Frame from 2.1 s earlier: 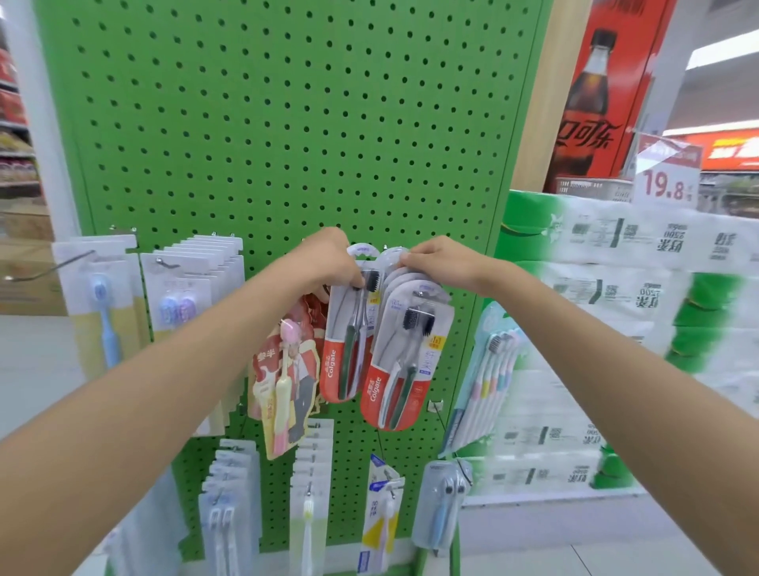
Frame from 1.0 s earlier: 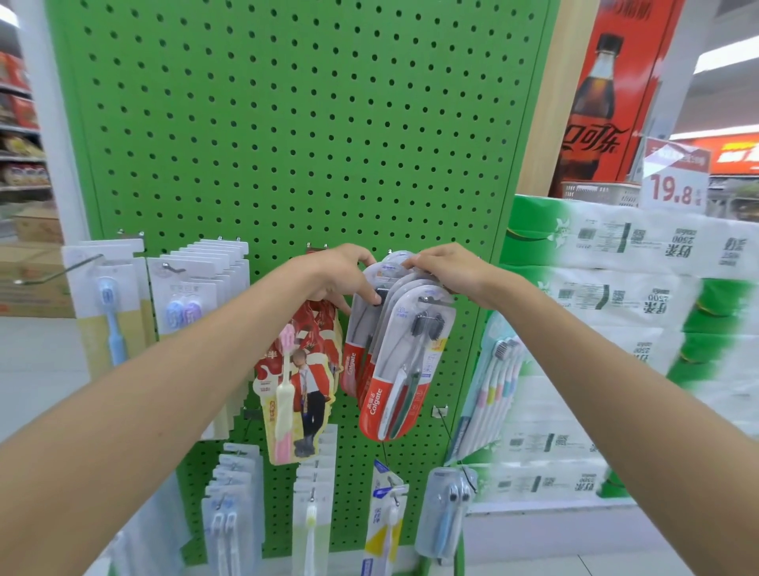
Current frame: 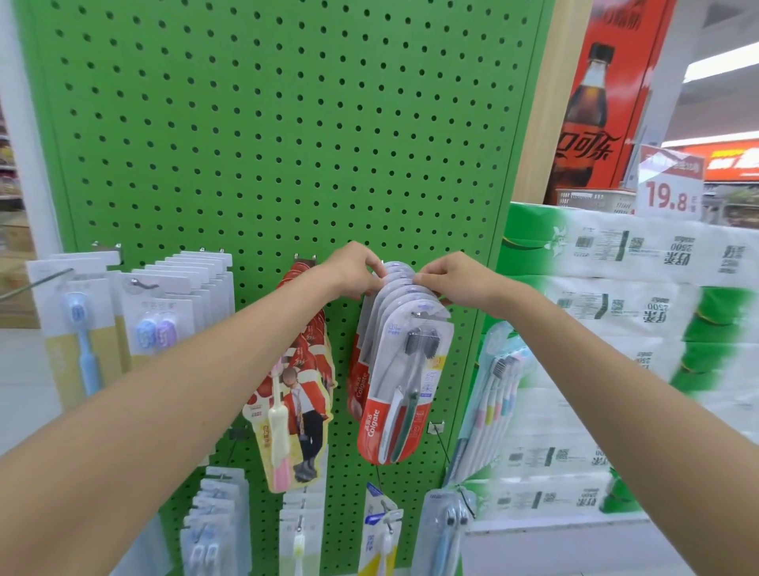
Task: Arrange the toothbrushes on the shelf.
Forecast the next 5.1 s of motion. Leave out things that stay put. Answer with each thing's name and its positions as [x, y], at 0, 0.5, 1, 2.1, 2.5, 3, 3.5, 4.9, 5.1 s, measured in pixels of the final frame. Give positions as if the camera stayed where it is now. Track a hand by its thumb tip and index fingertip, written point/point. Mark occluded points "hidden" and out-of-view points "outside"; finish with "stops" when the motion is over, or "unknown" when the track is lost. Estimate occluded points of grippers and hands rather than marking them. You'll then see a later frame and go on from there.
Colgate twin pack with green and white toothbrushes: hidden [345, 335] [344, 333] [349, 484] outside outside outside outside outside
left hand: [386, 285]/[387, 283] [353, 279]/[350, 279] [337, 271]/[335, 277] [321, 375]/[326, 371] [323, 487]/[331, 479] [318, 562]/[322, 548] [266, 528]/[271, 511] outside/[344, 558] outside/[345, 562]
right hand: [411, 275]/[418, 296] [411, 275]/[416, 296] [395, 266]/[401, 285] [346, 410]/[349, 355] [319, 510]/[353, 474] [352, 531]/[356, 524] outside outside/[363, 573] outside

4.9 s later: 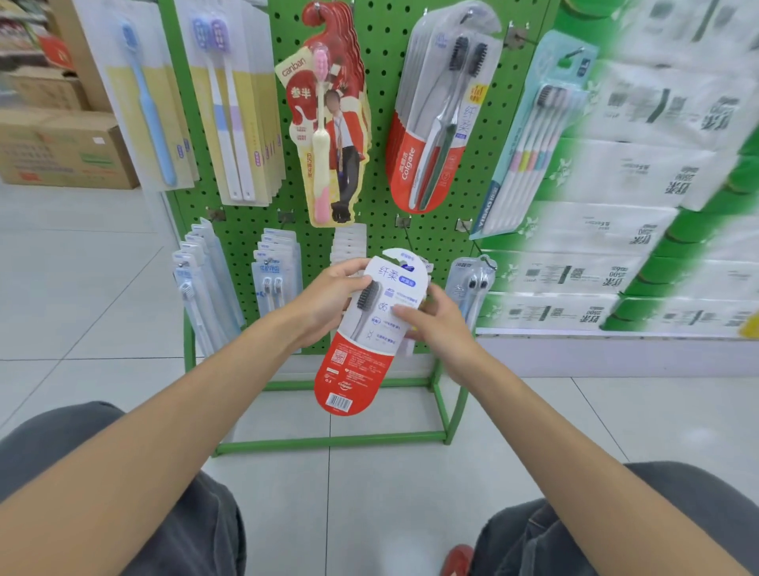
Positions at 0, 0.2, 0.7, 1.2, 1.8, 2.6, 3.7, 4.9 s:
Colgate twin pack with green and white toothbrushes: [372, 333] [372, 338] [372, 324] [391, 328] [379, 249] [389, 61] [393, 83] hidden
left hand: [369, 279]/[387, 270] [370, 284]/[388, 275] [369, 276]/[381, 261] [372, 269]/[374, 253] [401, 177]/[384, 170] outside [409, 30]/[400, 26] [422, 16]/[423, 21]
right hand: [392, 310]/[401, 287] [414, 281]/[409, 282] [393, 284]/[405, 256] [398, 291]/[381, 287] [418, 197]/[418, 176] outside outside/[432, 19] [453, 16]/[450, 38]

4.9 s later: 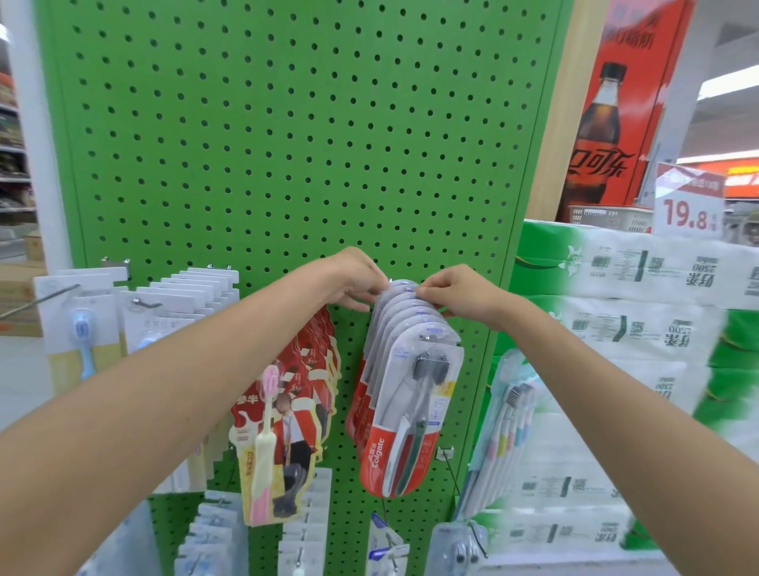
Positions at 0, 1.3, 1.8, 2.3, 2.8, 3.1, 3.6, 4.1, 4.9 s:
Colgate twin pack with blue and white toothbrushes: hidden [352, 353] [339, 399] [319, 559] outside outside outside outside outside
left hand: [387, 291]/[388, 292] [348, 275]/[342, 280] [341, 288]/[338, 297] [323, 430]/[326, 421] outside/[330, 554] outside/[304, 556] [270, 566]/[283, 545] outside/[307, 543] outside
right hand: [416, 291]/[414, 306] [399, 277]/[398, 286] [387, 286]/[373, 264] [339, 429]/[330, 423] [362, 549]/[347, 548] outside outside outside outside

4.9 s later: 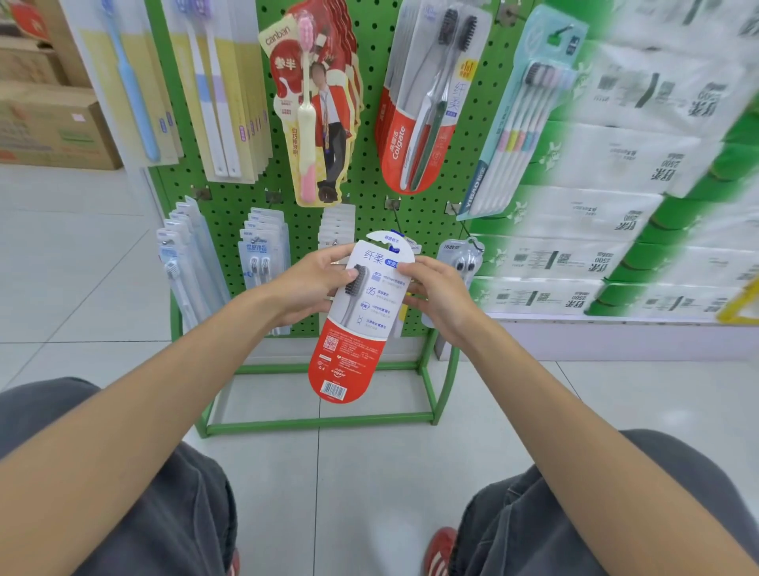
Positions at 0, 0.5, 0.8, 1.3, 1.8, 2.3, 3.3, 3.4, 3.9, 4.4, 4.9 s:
Colgate twin pack with blue and white toothbrushes: [362, 317] [368, 303] [373, 315] [369, 311] [370, 295] [362, 151] [375, 70] [377, 64] [386, 65] hidden hidden
left hand: [360, 273]/[376, 252] [354, 254]/[360, 241] [351, 251]/[353, 245] [356, 243]/[363, 246] [359, 226]/[361, 223] [362, 55]/[372, 56] outside outside [398, 3]/[401, 4] outside outside
right hand: [398, 268]/[392, 269] [360, 284]/[372, 252] [369, 287]/[361, 274] [366, 280]/[365, 263] [378, 247]/[393, 225] [448, 56]/[442, 35] outside/[421, 13] outside/[422, 26] outside [448, 0]/[440, 6] [445, 5]/[442, 11]

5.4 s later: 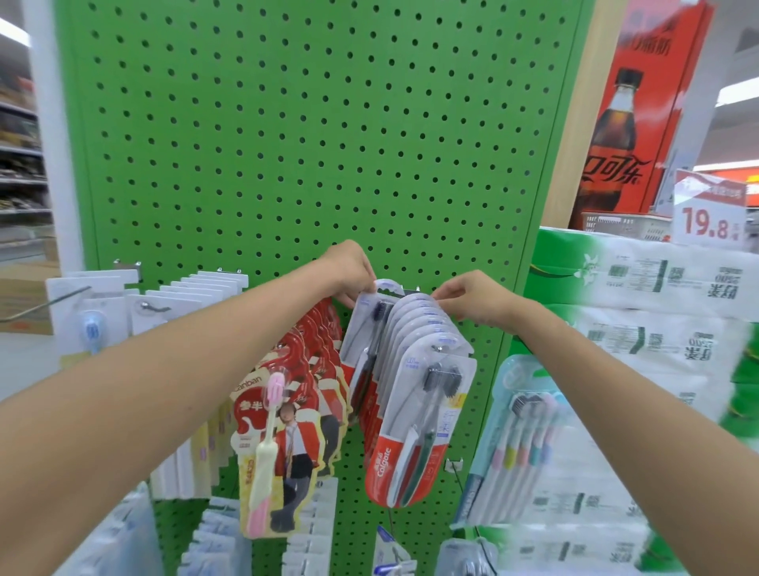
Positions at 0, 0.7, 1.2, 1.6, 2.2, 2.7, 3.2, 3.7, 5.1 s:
Colgate twin pack with white and green toothbrushes: [365, 348] [368, 390] [343, 433] [318, 518] outside outside outside outside outside
left hand: [369, 291]/[370, 290] [376, 306]/[369, 301] [355, 322]/[340, 328] [348, 399]/[348, 391] [333, 567]/[335, 555] outside outside/[313, 575] outside/[332, 557] outside
right hand: [431, 306]/[430, 311] [409, 290]/[407, 304] [409, 302]/[393, 289] [364, 401]/[358, 388] [363, 563]/[342, 567] outside outside outside outside/[363, 571]

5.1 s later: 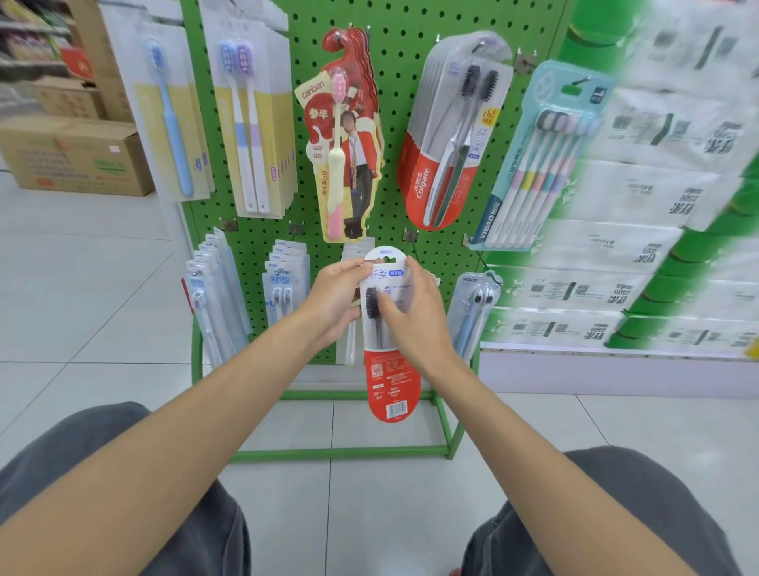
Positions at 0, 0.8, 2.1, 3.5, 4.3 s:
Colgate twin pack with white and green toothbrushes: [389, 335] [391, 326] [396, 120] [397, 103] hidden
left hand: [371, 269]/[386, 268] [375, 266]/[363, 252] [418, 36]/[396, 8] [412, 57]/[403, 40] [430, 59]/[439, 51]
right hand: [379, 292]/[404, 259] [408, 280]/[391, 290] [514, 2]/outside [446, 37]/[436, 59] [472, 40]/[461, 59]

